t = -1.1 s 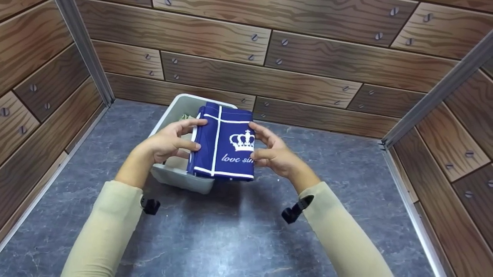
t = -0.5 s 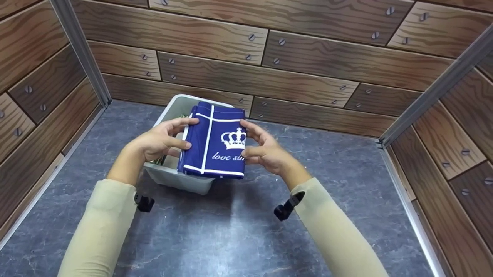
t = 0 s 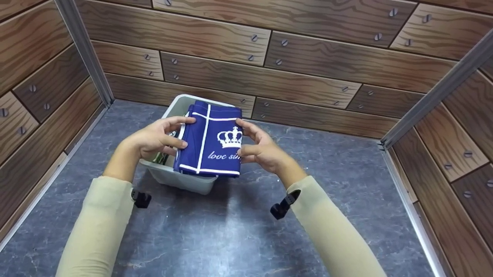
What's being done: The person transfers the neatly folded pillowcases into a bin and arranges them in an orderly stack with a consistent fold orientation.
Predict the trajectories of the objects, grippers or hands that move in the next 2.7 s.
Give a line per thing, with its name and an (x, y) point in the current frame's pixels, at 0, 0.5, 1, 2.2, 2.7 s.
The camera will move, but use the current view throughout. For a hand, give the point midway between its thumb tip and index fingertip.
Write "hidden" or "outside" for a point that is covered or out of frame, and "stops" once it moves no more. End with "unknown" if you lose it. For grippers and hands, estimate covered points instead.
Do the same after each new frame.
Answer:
folded navy pillowcase with white crown print: (210, 140) (205, 137) (201, 135) (193, 133) (192, 133)
left hand: (201, 138) (198, 135) (195, 132) (189, 127) (188, 126)
right hand: (245, 141) (241, 138) (236, 136) (228, 135) (229, 136)

